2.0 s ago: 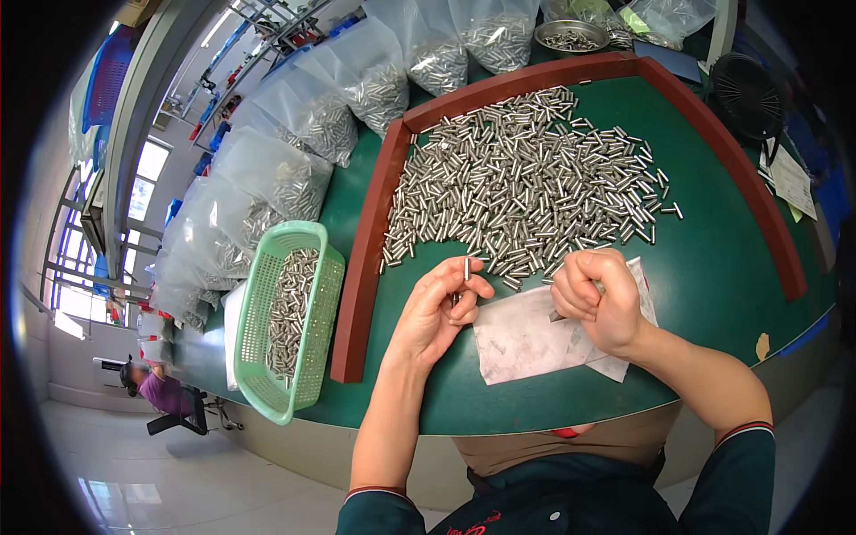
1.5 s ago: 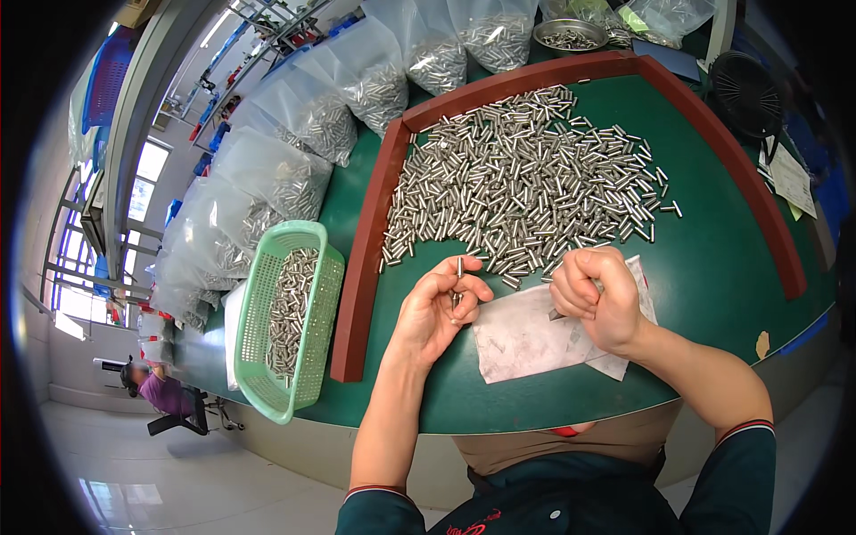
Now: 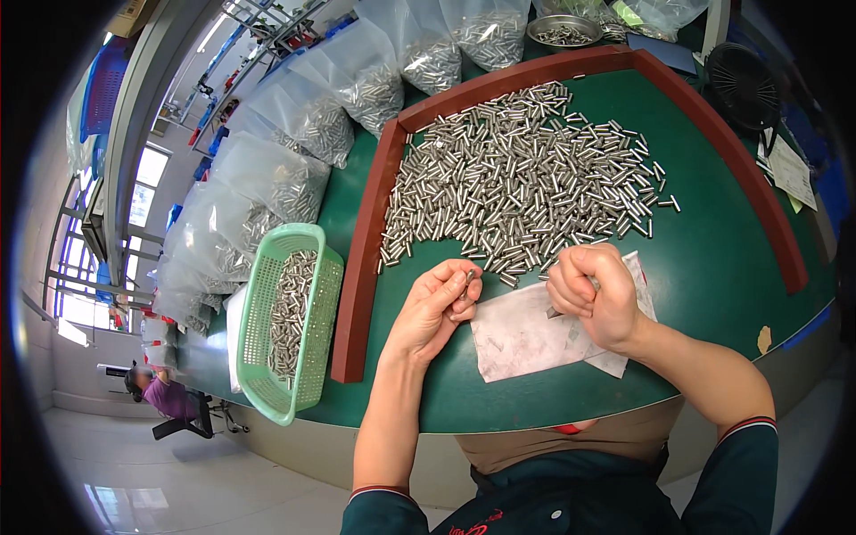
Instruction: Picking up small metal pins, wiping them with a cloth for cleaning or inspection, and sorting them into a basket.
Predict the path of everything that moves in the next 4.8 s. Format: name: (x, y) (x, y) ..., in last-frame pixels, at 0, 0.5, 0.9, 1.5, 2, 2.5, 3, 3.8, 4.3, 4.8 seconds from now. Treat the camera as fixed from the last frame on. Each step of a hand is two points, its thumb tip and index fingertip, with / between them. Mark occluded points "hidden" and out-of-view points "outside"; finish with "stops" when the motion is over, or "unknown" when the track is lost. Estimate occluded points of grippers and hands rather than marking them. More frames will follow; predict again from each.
small metal pin: (471, 276) (503, 297) (531, 316) (528, 315) (528, 315) (527, 314) (443, 270) hidden hidden hidden
small metal pin: hidden hidden hidden hidden hidden hidden hidden (481, 252) (463, 246) (462, 251)
left hand: (460, 274)/(474, 275) (535, 319)/(528, 316) (521, 321)/(511, 319) (520, 321)/(509, 322) (522, 318)/(515, 317) (519, 318)/(513, 317) (427, 270)/(435, 274) (473, 262)/(466, 256) (451, 249)/(462, 247) (453, 252)/(466, 249)
right hand: (570, 254)/(594, 295) (568, 252)/(593, 295) (571, 262)/(589, 308) (568, 264)/(584, 307) (542, 287)/(559, 308) (556, 260)/(577, 299) (572, 252)/(597, 290) (586, 236)/(608, 280) stops

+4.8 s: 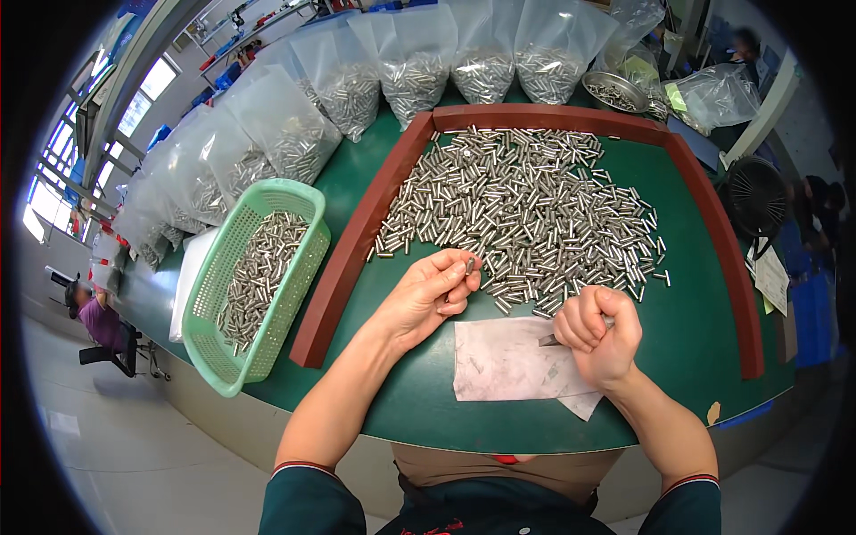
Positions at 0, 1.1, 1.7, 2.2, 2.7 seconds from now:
small metal pin: (469, 266) (527, 348) (503, 310) (490, 295) hidden
left hand: (461, 265)/(473, 265) (515, 352)/(507, 351) (497, 308)/(500, 311) (483, 290)/(487, 293) (455, 262)/(452, 275)

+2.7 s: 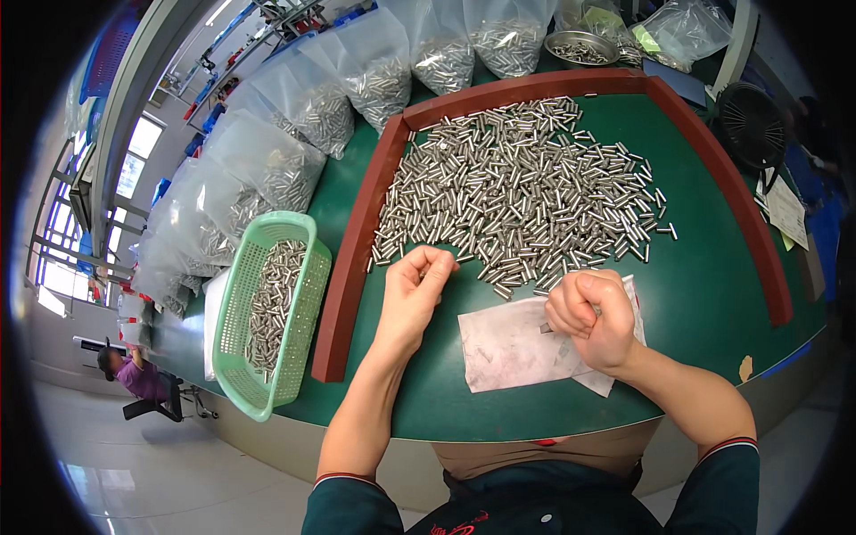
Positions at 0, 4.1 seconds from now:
left hand: (446, 258)/(447, 271) (443, 253)/(459, 257)

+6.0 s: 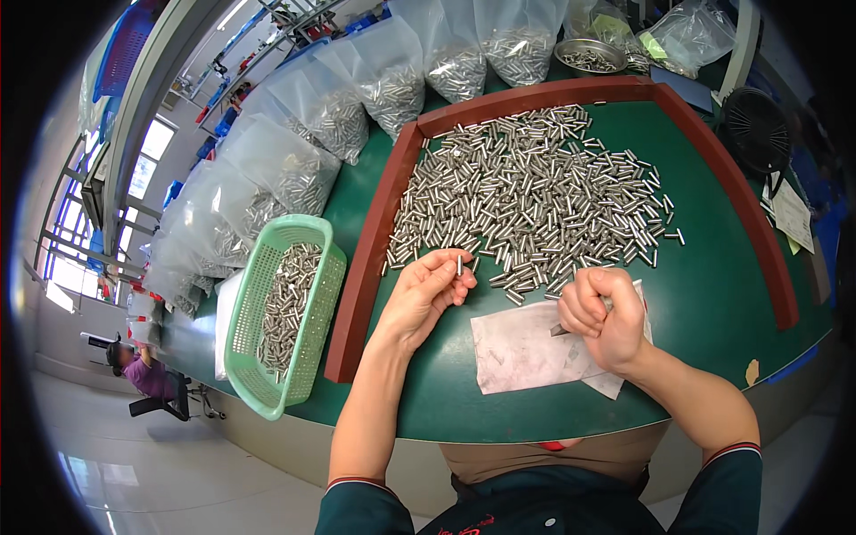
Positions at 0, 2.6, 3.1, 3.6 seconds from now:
left hand: (450, 261)/(466, 259) (436, 250)/(443, 255) (461, 267)/(462, 260) (454, 245)/(452, 251)

